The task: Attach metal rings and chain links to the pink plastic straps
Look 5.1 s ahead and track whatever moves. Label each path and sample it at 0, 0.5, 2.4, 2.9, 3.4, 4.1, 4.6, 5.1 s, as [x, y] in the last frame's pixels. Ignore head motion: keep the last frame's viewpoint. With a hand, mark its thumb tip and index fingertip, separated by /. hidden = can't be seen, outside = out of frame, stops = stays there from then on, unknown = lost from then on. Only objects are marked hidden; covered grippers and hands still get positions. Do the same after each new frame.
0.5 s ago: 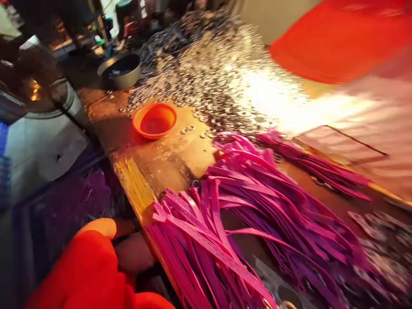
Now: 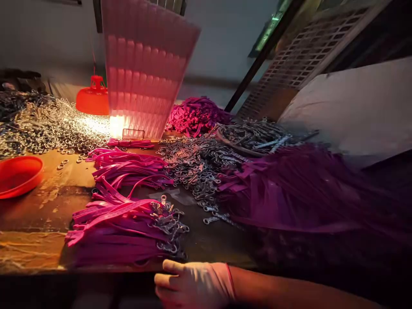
handful of metal rings: hidden [92, 302] [124, 274] [144, 250] hidden hidden hidden hidden
pink plastic strap: hidden hidden hidden hidden hidden [143, 167] [164, 185] [152, 202]
right hand: [171, 300]/[169, 295] [186, 196]/[182, 194] [142, 244]/[136, 239] [160, 239]/[151, 231] [152, 241]/[153, 239] [146, 208]/[146, 207] [178, 190]/[171, 188] [163, 205]/[157, 198]

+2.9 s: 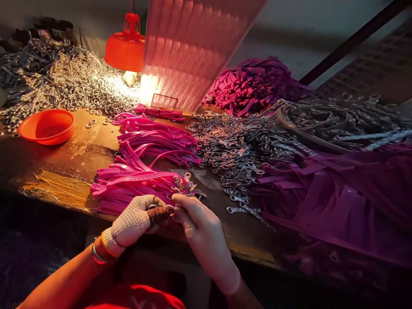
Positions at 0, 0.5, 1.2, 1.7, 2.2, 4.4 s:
pink plastic strap: hidden hidden [168, 136] [194, 156] [177, 171] [161, 173]
left hand: [172, 208]/[165, 219] [169, 201]/[163, 210] [200, 150]/[196, 149] [183, 162]/[185, 168] [173, 171]/[173, 181] [147, 171]/[151, 172]
right hand: [178, 209]/[170, 199] [168, 209]/[170, 208] [165, 177]/[166, 177] [213, 164]/[204, 160] [190, 177]/[184, 168] [169, 183]/[176, 182]

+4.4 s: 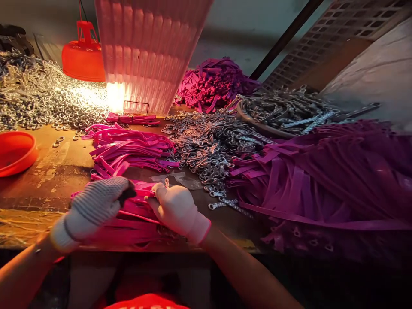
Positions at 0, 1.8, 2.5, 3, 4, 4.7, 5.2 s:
handful of metal rings: hidden hidden [151, 198] hidden hidden [170, 233] [152, 212]
right hand: [150, 199]/[157, 196] [155, 192]/[145, 183] [164, 192]/[158, 182] [153, 182]/[150, 177] [167, 180]/[167, 174] [191, 219]/[183, 205] [180, 223]/[172, 217]

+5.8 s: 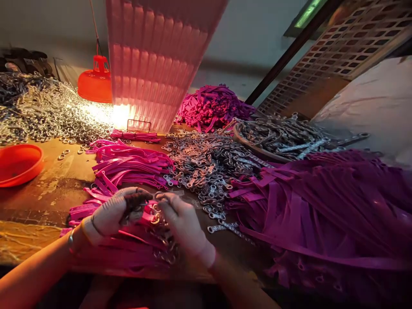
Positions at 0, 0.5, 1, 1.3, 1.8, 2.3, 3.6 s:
handful of metal rings: [132, 210] [115, 200] hidden hidden hidden hidden hidden
pink plastic strap with metal ring: hidden [128, 162] [118, 168] [133, 183] [128, 235] [132, 260] [149, 265]
left hand: [145, 197]/[148, 203] [123, 188]/[126, 184] [129, 192]/[141, 178] [122, 192]/[127, 186] [126, 191]/[129, 189] [132, 215]/[131, 225] [145, 277]/[146, 284]
right hand: [160, 200]/[155, 200] [141, 159]/[143, 167] [146, 182]/[144, 194] [155, 206]/[152, 217] [141, 296]/[141, 301] [151, 259]/[139, 247] [154, 262]/[151, 260]

